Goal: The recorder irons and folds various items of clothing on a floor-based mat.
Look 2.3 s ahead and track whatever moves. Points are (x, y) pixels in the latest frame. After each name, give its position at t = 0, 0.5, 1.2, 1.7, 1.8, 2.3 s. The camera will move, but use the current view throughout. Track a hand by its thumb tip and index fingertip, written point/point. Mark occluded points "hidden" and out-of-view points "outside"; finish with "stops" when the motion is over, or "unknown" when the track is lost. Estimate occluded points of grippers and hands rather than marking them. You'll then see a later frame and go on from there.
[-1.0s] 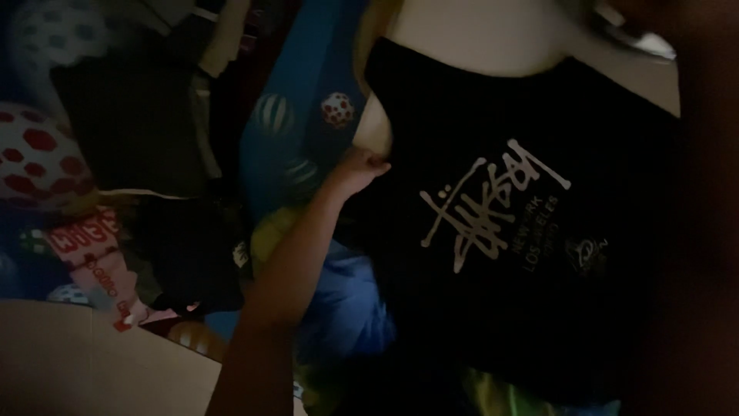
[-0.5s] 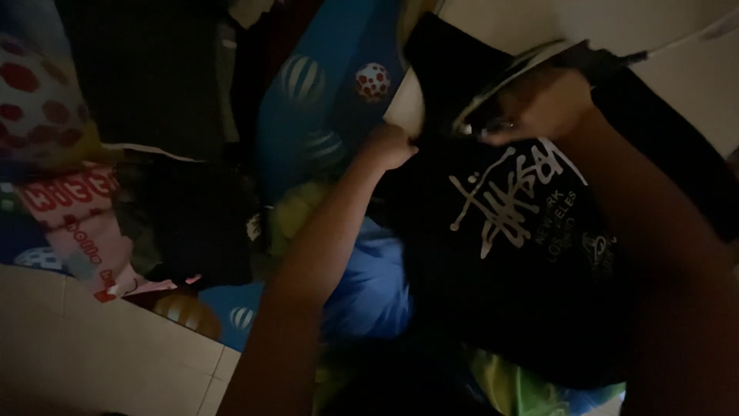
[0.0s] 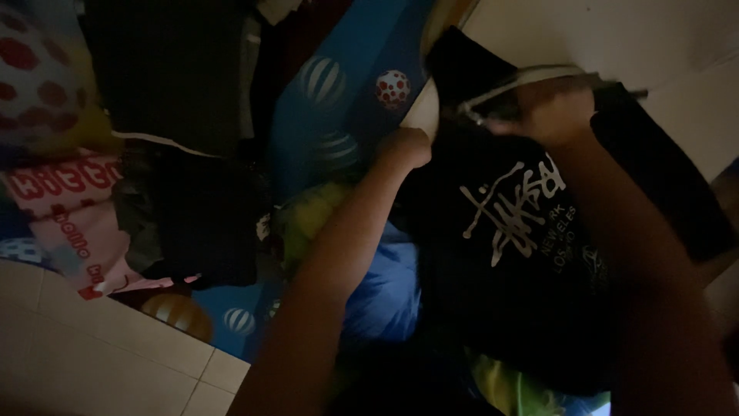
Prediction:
corded clothes iron: (543, 99) (523, 84) (587, 102) (609, 126) (623, 130) (642, 162)
left hand: (423, 152)/(416, 160) (433, 145)/(425, 158) (433, 151)/(424, 152) (422, 155)/(407, 157) (419, 155)/(404, 158) (459, 144)/(455, 124)
right hand: (497, 140)/(523, 109) (481, 93)/(522, 77) (538, 120)/(569, 110) (563, 149)/(599, 120) (575, 137)/(615, 126) (607, 156)/(642, 150)

